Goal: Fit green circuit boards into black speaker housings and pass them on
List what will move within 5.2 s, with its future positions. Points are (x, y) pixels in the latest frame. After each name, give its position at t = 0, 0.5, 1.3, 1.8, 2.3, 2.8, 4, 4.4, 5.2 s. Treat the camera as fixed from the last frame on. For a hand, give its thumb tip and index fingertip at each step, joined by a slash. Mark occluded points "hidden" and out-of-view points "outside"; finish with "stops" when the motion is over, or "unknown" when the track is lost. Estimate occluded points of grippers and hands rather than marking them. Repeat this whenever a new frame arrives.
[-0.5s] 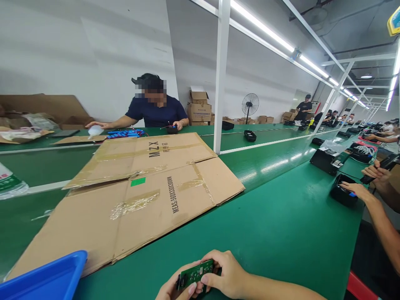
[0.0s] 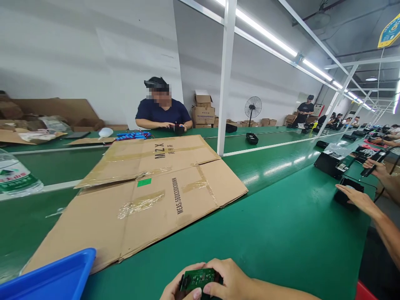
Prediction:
green circuit board: (200, 279) (190, 273) (167, 272) (153, 276) (145, 280) (151, 275) (170, 277) (171, 263) (170, 270)
black speaker housing: (179, 128) (179, 128) (179, 128) (179, 128) (185, 191) (209, 282) (229, 257) stops
right hand: (203, 292)/(200, 276) (205, 284)/(200, 272) (204, 284)/(201, 288) (196, 199)/(191, 193) (188, 199)/(189, 198) outside (178, 257)/(180, 260) (177, 260)/(179, 269) (177, 261)/(180, 270)

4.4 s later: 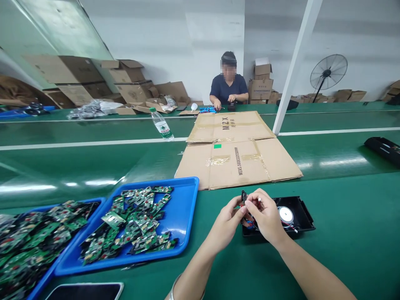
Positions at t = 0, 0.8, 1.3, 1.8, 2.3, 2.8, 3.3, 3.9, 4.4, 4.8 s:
green circuit board: (243, 201) (242, 204) (238, 211) (232, 211) (232, 211) (235, 214) (235, 213) (236, 202) (239, 201) (238, 205)
left hand: (249, 206)/(252, 197) (246, 207)/(251, 197) (242, 205)/(246, 213) (236, 201)/(237, 218) (236, 201)/(238, 216) (242, 204)/(240, 221) (241, 205)/(238, 221) (244, 206)/(236, 198) (243, 209)/(243, 201) (239, 205)/(246, 200)
right hand: (247, 201)/(248, 207) (246, 201)/(248, 207) (247, 201)/(246, 206) (247, 201)/(247, 200) (246, 202)/(245, 204) (245, 203)/(243, 201) (246, 203)/(243, 202) (249, 201)/(248, 203) (246, 207)/(245, 217) (246, 206)/(246, 217)

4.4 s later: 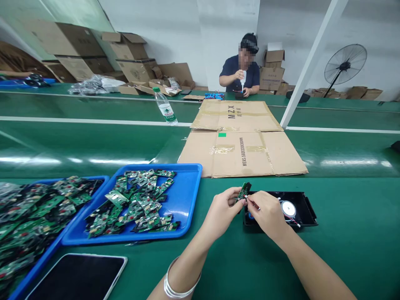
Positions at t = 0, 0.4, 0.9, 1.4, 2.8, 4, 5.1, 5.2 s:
green circuit board: (244, 193) (243, 196) (245, 191) (245, 215) (272, 208) (272, 206) (266, 204) (267, 206)
left hand: (248, 201)/(248, 192) (244, 196)/(251, 192) (243, 198)/(250, 192) (244, 214)/(250, 194) (269, 212)/(270, 200) (271, 213)/(278, 202) (267, 206)/(261, 206) (268, 209)/(264, 207)
right hand: (251, 198)/(248, 209) (251, 198)/(250, 208) (250, 198)/(248, 206) (293, 201)/(287, 201) (279, 217)/(275, 218) (274, 216)/(273, 216) (278, 217)/(272, 217) (279, 214)/(274, 214)

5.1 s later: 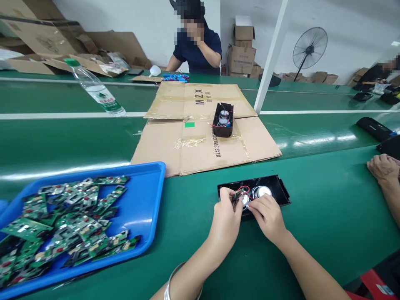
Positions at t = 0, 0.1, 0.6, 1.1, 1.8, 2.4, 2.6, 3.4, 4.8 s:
green circuit board: (238, 197) (239, 199) (242, 200) (245, 201) (248, 201) (246, 202) (245, 192) (328, 167) hidden
black speaker housing: (254, 195) (254, 195) (254, 195) (254, 195) (254, 195) (255, 199) (271, 192) (349, 191) hidden
black speaker housing: (223, 119) (223, 119) (223, 119) (223, 119) (223, 119) (223, 119) (223, 119) (225, 119) (270, 214)
left hand: (241, 198)/(235, 199) (242, 201)/(238, 200) (245, 202)/(241, 203) (245, 204)/(244, 204) (246, 201)/(246, 195) (241, 190)/(231, 206) (242, 180)/(240, 196) (230, 136)/(228, 130) (107, 204)/(111, 193)
right hand: (253, 206)/(248, 207) (254, 203)/(249, 204) (254, 203)/(249, 204) (253, 203)/(251, 207) (252, 203)/(251, 194) (262, 209)/(266, 213) (278, 202)/(279, 203) (300, 191)/(297, 186) (213, 211)/(212, 210)

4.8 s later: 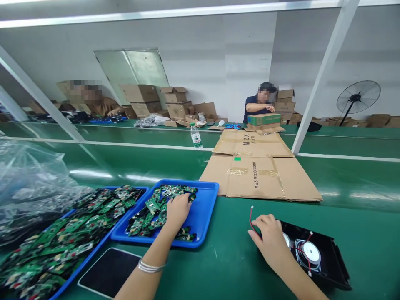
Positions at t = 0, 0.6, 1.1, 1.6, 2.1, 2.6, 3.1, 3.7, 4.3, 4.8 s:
green circuit board: (189, 197) (212, 185) (234, 199) (242, 200) (227, 190) (240, 200) (244, 200) (246, 202) (248, 222) (247, 222)
green circuit board: hidden (216, 202) (239, 220) (248, 225) (248, 228) (246, 239) (251, 238) stops
left hand: (189, 202)/(191, 195) (218, 187)/(216, 183) (234, 198)/(238, 192) (241, 199)/(244, 191) (228, 190)/(230, 183) (239, 199)/(243, 193) (244, 198)/(247, 193) (246, 200)/(249, 196) (252, 212)/(257, 209) (253, 215)/(258, 212)
right hand: (252, 228)/(251, 228) (258, 218)/(259, 227) (243, 226)/(249, 201) (250, 217)/(253, 210) (249, 228)/(250, 213) (245, 225)/(246, 223) (254, 213)/(255, 217) (255, 214)/(256, 220) (251, 225)/(250, 232) (258, 212)/(257, 209)

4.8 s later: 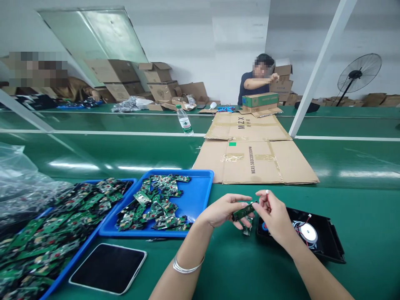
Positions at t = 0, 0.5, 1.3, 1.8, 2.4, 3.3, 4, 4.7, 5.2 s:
black speaker housing: (301, 235) (301, 235) (301, 235) (301, 235) (301, 235) (299, 225) stops
green circuit board: (244, 212) (242, 200) (247, 200) (251, 206) (253, 212) (287, 220) (288, 223) (288, 226) (279, 213)
left hand: (250, 205)/(255, 200) (244, 196)/(250, 196) (251, 206)/(254, 195) (254, 210)/(260, 204) (257, 219)/(260, 199) (289, 224)/(290, 217) (289, 228)/(295, 221) (292, 228)/(302, 229) (286, 217)/(286, 211)
right hand: (256, 202)/(254, 198) (265, 193)/(260, 193) (256, 206)/(257, 217) (256, 208)/(257, 218) (258, 204)/(261, 217) (306, 240)/(303, 248) (296, 228)/(291, 234) (294, 230)/(290, 229) (307, 225)/(301, 217)

